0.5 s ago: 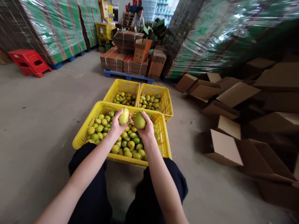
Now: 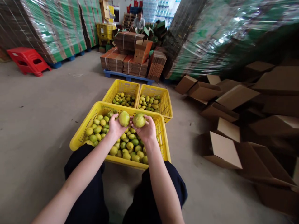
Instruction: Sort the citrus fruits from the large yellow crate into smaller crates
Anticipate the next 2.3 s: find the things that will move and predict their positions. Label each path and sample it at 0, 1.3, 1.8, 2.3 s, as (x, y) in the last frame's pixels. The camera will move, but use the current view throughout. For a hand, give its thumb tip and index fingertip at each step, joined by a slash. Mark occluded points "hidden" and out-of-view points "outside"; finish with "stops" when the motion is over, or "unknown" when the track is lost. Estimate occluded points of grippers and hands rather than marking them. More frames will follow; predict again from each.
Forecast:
green citrus fruit: (139, 121) (146, 123) (142, 125) (141, 125)
right hand: (143, 115)/(137, 114) (150, 117)/(144, 110) (150, 118)/(145, 114) (147, 117)/(144, 113)

